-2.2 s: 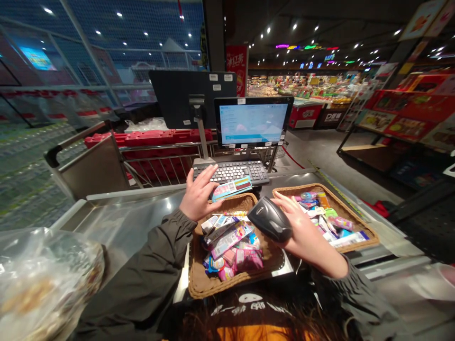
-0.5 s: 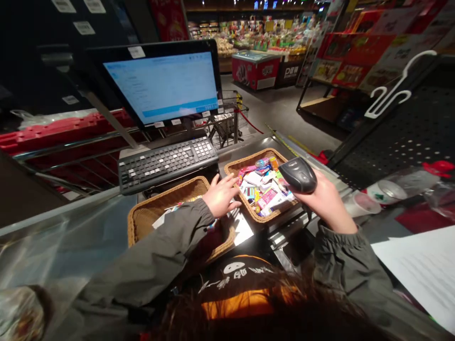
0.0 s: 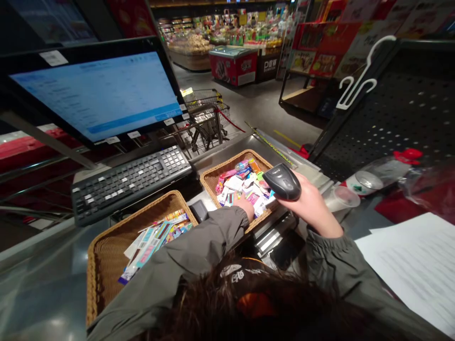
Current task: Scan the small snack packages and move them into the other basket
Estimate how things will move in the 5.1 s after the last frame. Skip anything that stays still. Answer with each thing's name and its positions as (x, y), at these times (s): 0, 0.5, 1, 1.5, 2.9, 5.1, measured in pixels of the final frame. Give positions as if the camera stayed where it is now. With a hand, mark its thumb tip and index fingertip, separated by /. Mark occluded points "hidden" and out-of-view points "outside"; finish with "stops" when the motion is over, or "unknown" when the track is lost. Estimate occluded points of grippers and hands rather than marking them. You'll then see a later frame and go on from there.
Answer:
black handheld barcode scanner: (282, 182) (274, 179) (273, 182) (215, 196) (161, 231) (275, 182)
white stick packet with purple ends: hidden hidden (232, 191) (141, 173) (75, 218) (141, 252)
left hand: (251, 217)/(251, 212) (252, 214)/(250, 210) (228, 186)/(230, 189) (118, 184)/(133, 185) (55, 232)/(75, 233) (255, 212)/(253, 206)
right hand: (276, 195)/(279, 175) (269, 192)/(272, 169) (265, 195)/(269, 172) (216, 210)/(206, 179) (170, 246)/(153, 228) (268, 194)/(269, 174)

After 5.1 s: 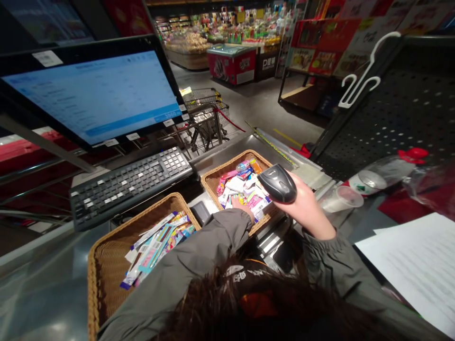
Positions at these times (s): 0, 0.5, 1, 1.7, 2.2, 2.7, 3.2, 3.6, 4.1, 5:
black handheld barcode scanner: (278, 184) (273, 180) (257, 182) (179, 235) (160, 246) (167, 243) (173, 243) (186, 243) (238, 206) (282, 181)
white stick packet with purple ends: hidden hidden (206, 171) (81, 222) (55, 237) (85, 239) (138, 257) (161, 265) hidden hidden
left hand: (257, 213)/(255, 207) (251, 206)/(251, 207) (187, 179)/(189, 185) (67, 232)/(80, 238) (47, 246)/(63, 250) (74, 246)/(84, 252) (125, 258)/(127, 265) (143, 266)/(143, 272) (195, 229)/(197, 223) unknown
right hand: (271, 196)/(272, 175) (268, 192)/(271, 170) (250, 197)/(254, 169) (184, 246)/(166, 221) (164, 262)/(147, 234) (170, 261)/(160, 243) (176, 260)/(166, 240) (192, 260)/(182, 244) (234, 222)/(233, 196) (275, 193)/(277, 173)

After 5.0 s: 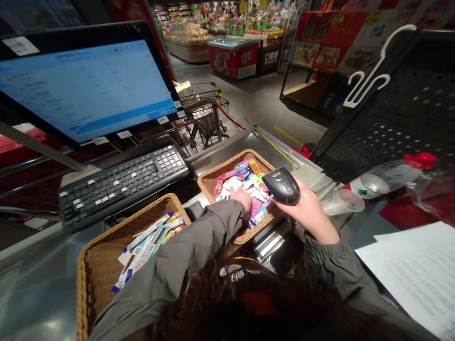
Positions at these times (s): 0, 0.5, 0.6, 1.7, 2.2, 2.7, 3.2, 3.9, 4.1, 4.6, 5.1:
black handheld barcode scanner: (282, 186) (274, 188) (272, 189) (119, 266) (128, 266) (153, 254) (168, 246) (236, 206) (268, 192) (281, 181) (279, 180)
flat pink snack packet: hidden hidden (239, 190) (63, 235) (74, 237) (114, 233) (153, 245) stops
right hand: (274, 199)/(276, 177) (266, 201)/(268, 181) (263, 202)/(266, 181) (133, 281)/(92, 261) (137, 285)/(114, 262) (160, 272)/(145, 253) (176, 261)/(160, 245) (233, 222)/(232, 195) (259, 206)/(264, 183) (273, 194)/(277, 175) (271, 191)/(276, 173)

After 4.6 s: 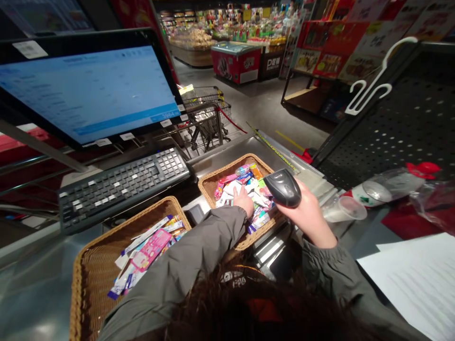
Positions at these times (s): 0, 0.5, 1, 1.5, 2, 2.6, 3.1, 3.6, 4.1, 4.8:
black handheld barcode scanner: (283, 188) (281, 186) (266, 187) (196, 219) (142, 245) (149, 248) (164, 245) (186, 245) (254, 211) (276, 190)
small lime-green snack pack: hidden (246, 200) (231, 173) (148, 173) (95, 197) (109, 203) (153, 222) (168, 234) (170, 231) (173, 227)
left hand: (253, 206)/(250, 202) (241, 201)/(242, 196) (214, 177)/(215, 179) (108, 192)/(110, 193) (39, 230)/(41, 232) (56, 231)/(57, 232) (132, 240)/(126, 243) (155, 245)/(151, 246) (218, 209)/(213, 201) (241, 199)/(235, 185)
right hand: (275, 200)/(280, 181) (273, 197)/(278, 179) (257, 200)/(262, 175) (198, 232)/(181, 205) (154, 260)/(122, 237) (155, 267)/(139, 244) (170, 263)/(154, 241) (192, 259)/(182, 245) (249, 225)/(250, 198) (271, 200)/(272, 179)

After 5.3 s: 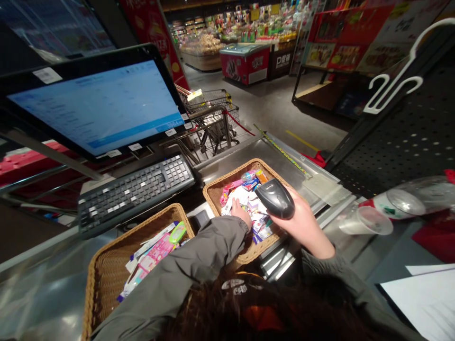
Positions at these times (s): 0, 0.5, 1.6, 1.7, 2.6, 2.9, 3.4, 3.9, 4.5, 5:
black handheld barcode scanner: (276, 199) (279, 201) (168, 256) (162, 264) (154, 278) (163, 272) (171, 269) (205, 257) (296, 209) (301, 203)
yellow candy stick: hidden hidden (52, 256) (45, 261) (78, 256) (117, 253) (150, 250) stops
left hand: (248, 226)/(245, 222) (240, 214)/(237, 207) (43, 263)/(56, 251) (36, 270)/(49, 258) (54, 275)/(60, 269) (95, 269)/(100, 265) (134, 264)/(137, 266) (177, 247)/(176, 237) (252, 216)/(250, 214) (262, 207)/(263, 206)
right hand: (269, 210)/(271, 189) (273, 214)/(274, 190) (175, 273)/(157, 250) (169, 280)/(150, 257) (160, 295)/(142, 268) (169, 290)/(155, 273) (178, 287)/(167, 272) (207, 274)/(198, 251) (287, 222)/(291, 200) (292, 214)/(296, 192)

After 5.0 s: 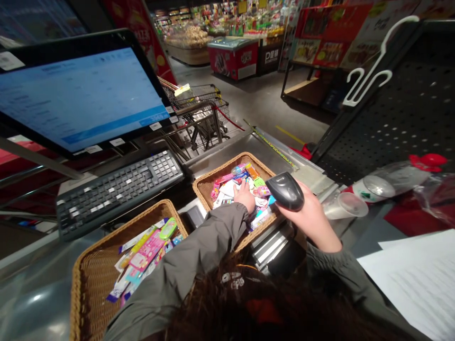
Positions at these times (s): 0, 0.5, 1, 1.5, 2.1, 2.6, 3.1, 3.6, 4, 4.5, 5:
black handheld barcode scanner: (285, 191) (288, 192) (267, 197) (198, 219) (138, 256) (130, 270) (137, 271) (158, 262) (167, 263) (183, 262) (246, 213)
white square packet with red edge: hidden hidden (204, 180) (91, 210) (6, 260) (3, 269) (41, 262) (106, 261) (139, 272) (171, 277) hidden
left hand: (251, 199)/(252, 198) (243, 190)/(245, 190) (189, 184)/(190, 188) (68, 217)/(80, 219) outside/(3, 267) outside/(0, 277) (20, 272)/(34, 271) (89, 265)/(96, 270) (128, 269)/(127, 276) (159, 267)/(165, 259) (220, 230)/(219, 216)
right hand: (277, 202)/(281, 181) (279, 203)/(283, 183) (258, 211)/(263, 185) (201, 231)/(188, 207) (148, 271)/(125, 252) (140, 287)/(116, 266) (147, 289)/(129, 269) (165, 280)/(151, 265) (173, 278)/(161, 262) (192, 277)/(181, 263) (240, 229)/(242, 201)

